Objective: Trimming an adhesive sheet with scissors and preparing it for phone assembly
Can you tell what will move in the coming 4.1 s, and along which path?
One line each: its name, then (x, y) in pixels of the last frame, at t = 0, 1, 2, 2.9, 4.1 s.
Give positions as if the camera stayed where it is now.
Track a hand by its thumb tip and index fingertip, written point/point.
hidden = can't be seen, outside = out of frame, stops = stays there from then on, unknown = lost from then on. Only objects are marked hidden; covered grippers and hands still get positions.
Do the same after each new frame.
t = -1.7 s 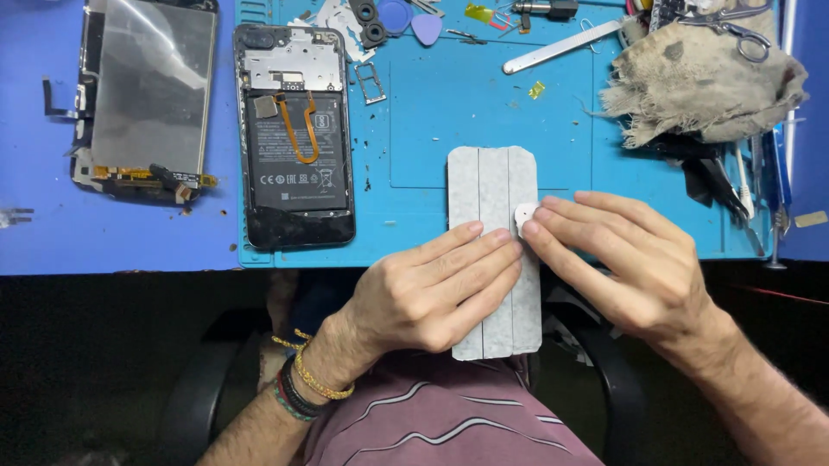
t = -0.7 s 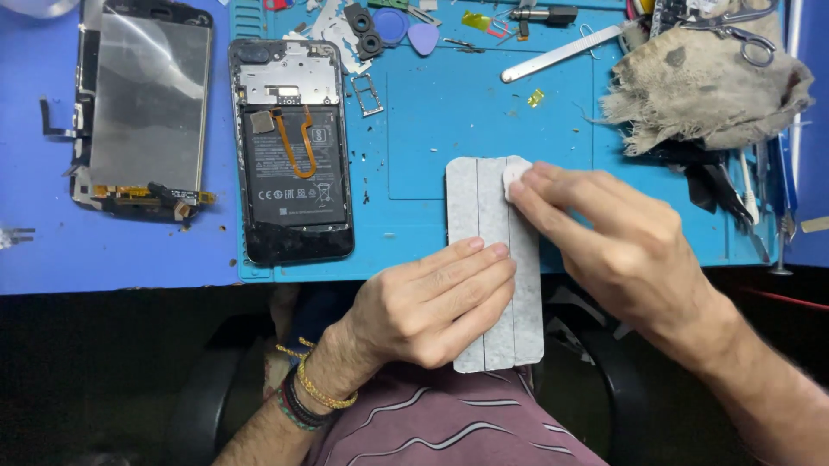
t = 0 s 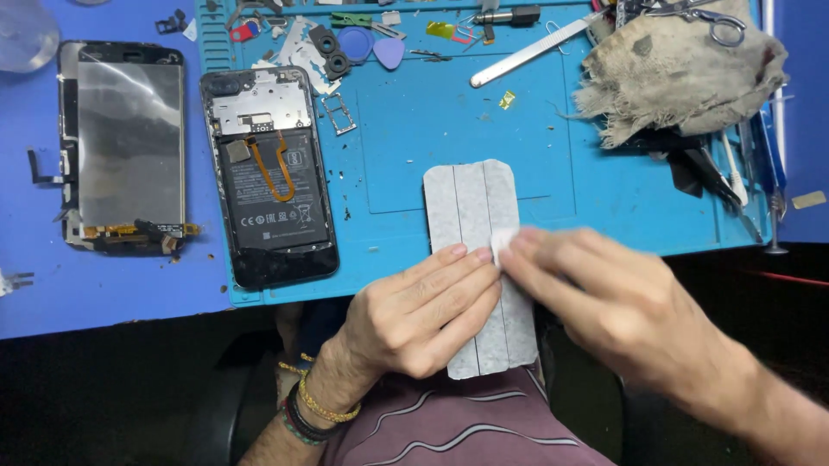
small white and black plastic scraper piece: (505, 246) (507, 238) (503, 169) (508, 210) (494, 194)
right hand: (537, 276)/(507, 242) (535, 259)/(504, 233) (532, 202)/(505, 193) (530, 219)/(504, 205) (535, 215)/(493, 202)

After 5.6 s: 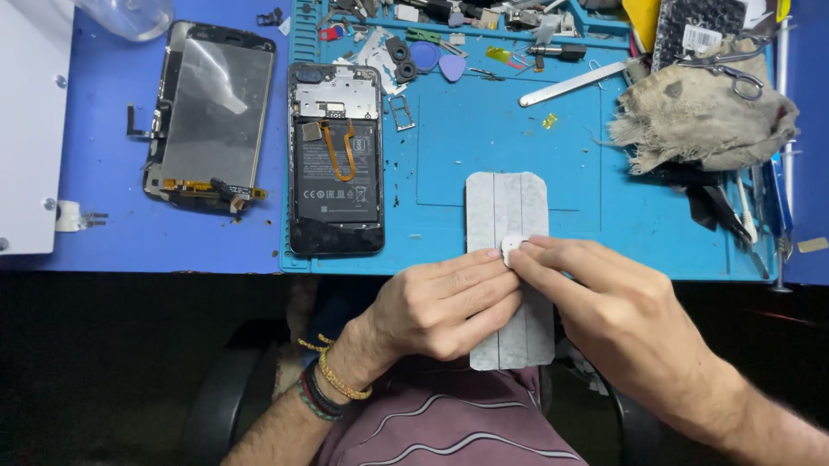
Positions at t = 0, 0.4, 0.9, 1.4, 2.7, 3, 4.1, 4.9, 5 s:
small white and black plastic scraper piece: (514, 249) (504, 184) (496, 212) (502, 236) (494, 179) (489, 182) (479, 188) (477, 256) (472, 185)
left hand: (507, 299)/(518, 292) (503, 294)/(515, 292) (504, 296)/(516, 292) (506, 320)/(526, 307) (483, 310)/(501, 301) (481, 308)/(501, 299) (473, 316)/(499, 301) (467, 318)/(484, 310) (466, 315)/(481, 308)
right hand: (554, 262)/(513, 243) (541, 216)/(506, 204) (530, 224)/(498, 215) (518, 260)/(498, 240) (535, 220)/(499, 206) (533, 221)/(494, 208) (520, 217)/(482, 208) (522, 268)/(477, 251) (513, 221)/(474, 210)

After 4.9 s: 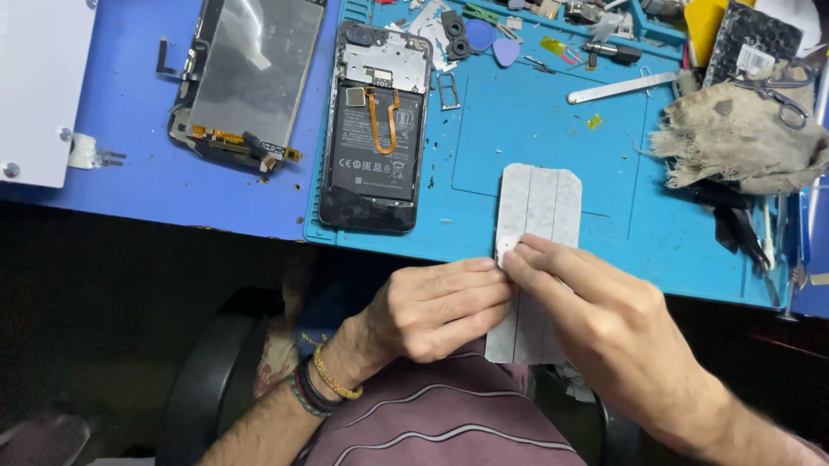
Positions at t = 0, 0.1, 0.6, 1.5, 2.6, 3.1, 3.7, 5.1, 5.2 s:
small white and black plastic scraper piece: (509, 250) (512, 176) (505, 196) (513, 173) (519, 215) (515, 275) (513, 275) (537, 282) (549, 238)
left hand: (495, 311)/(510, 304) (493, 308)/(506, 303) (492, 312)/(509, 303) (489, 314)/(509, 303) (509, 325)/(520, 317) (507, 328)/(519, 320) (502, 328)/(522, 318) (511, 327)/(519, 318) (512, 326)/(520, 319)
right hand: (554, 267)/(510, 244) (550, 219)/(511, 202) (546, 224)/(507, 204) (547, 222)/(508, 201) (551, 247)/(519, 227) (551, 296)/(519, 268) (552, 292)/(519, 268) (583, 304)/(543, 279) (580, 261)/(550, 243)

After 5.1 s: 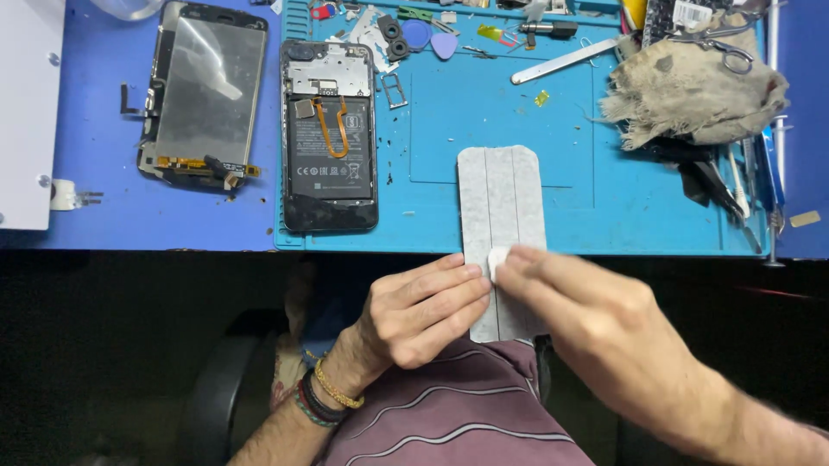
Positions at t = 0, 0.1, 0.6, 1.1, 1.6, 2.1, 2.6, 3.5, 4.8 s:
small white and black plastic scraper piece: (500, 263) (506, 219) (513, 262) (529, 228) (526, 183) (540, 211) (535, 248) (512, 238) (484, 155)
right hand: (546, 278)/(505, 258) (538, 237)/(506, 223) (566, 274)/(520, 255) (568, 260)/(530, 242) (548, 220)/(527, 204) (574, 236)/(538, 225) (584, 252)/(540, 238) (568, 255)/(514, 228) (512, 194)/(477, 193)

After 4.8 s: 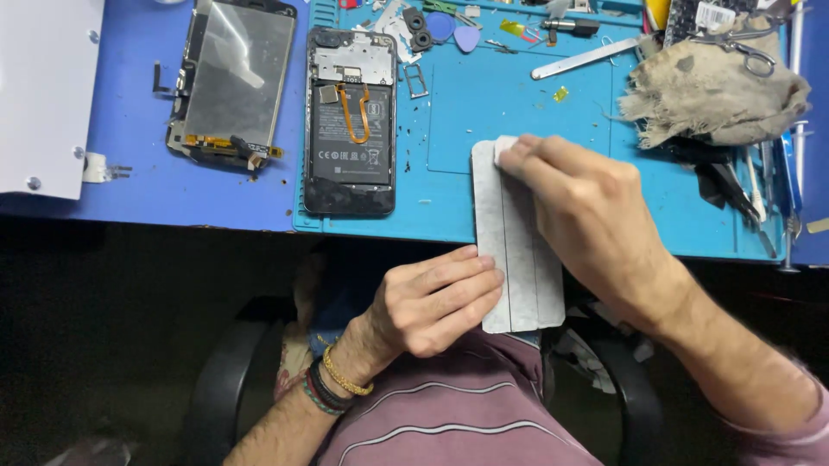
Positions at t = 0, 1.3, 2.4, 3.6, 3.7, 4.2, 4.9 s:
phone screen covered with grey adhesive sheet: (517, 234) (524, 232) (527, 233) (582, 243) (619, 254) (554, 139) (556, 203)
small white and black plastic scraper piece: (505, 150) (514, 263) (550, 216) (668, 148) (666, 152) (678, 156) (661, 151)
left hand: (488, 300)/(500, 292) (496, 298)/(505, 290) (502, 294)/(508, 289) (566, 241)/(570, 236) (586, 242)/(583, 232) (566, 168)/(520, 69) (572, 205)/(549, 149)
right hand: (531, 190)/(497, 188) (558, 279)/(521, 254) (591, 252)/(552, 230) (694, 149)/(688, 149) (691, 150)/(684, 151) (696, 157)/(693, 152) (681, 151)/(682, 142)

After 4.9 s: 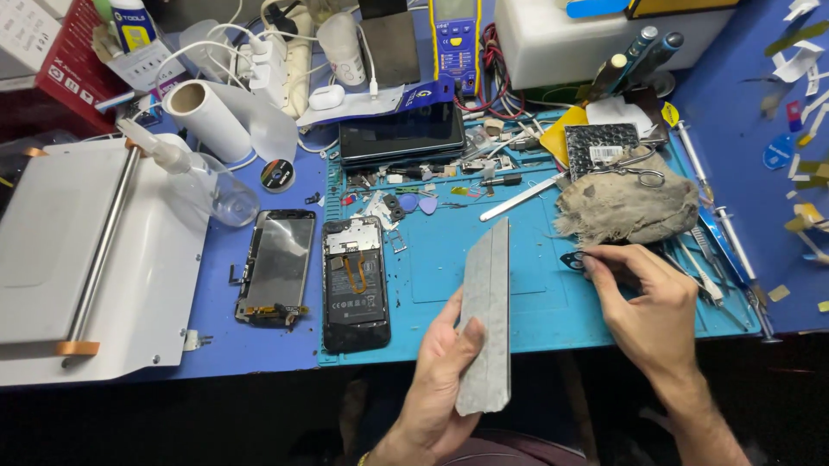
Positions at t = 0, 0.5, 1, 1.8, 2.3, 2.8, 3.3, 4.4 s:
phone screen covered with grey adhesive sheet: (486, 317) (506, 353) (500, 350) (503, 347) (508, 348) (504, 349) (501, 353) (497, 350)
small white and black plastic scraper piece: (574, 260) (570, 264) (553, 310) (511, 356) (511, 333) (512, 365) (498, 310) (492, 295)
left hand: (481, 320)/(484, 275) (505, 384)/(518, 362) (506, 363)/(536, 357) (511, 373)/(531, 364) (519, 378)/(529, 372) (516, 382)/(530, 366) stops
right hand: (588, 258)/(586, 252) (588, 256)/(586, 257) (566, 323)/(559, 317) (530, 384)/(515, 365) (533, 352)/(513, 336) (546, 378)/(517, 356) (530, 338)/(506, 328) (526, 321)/(500, 315)

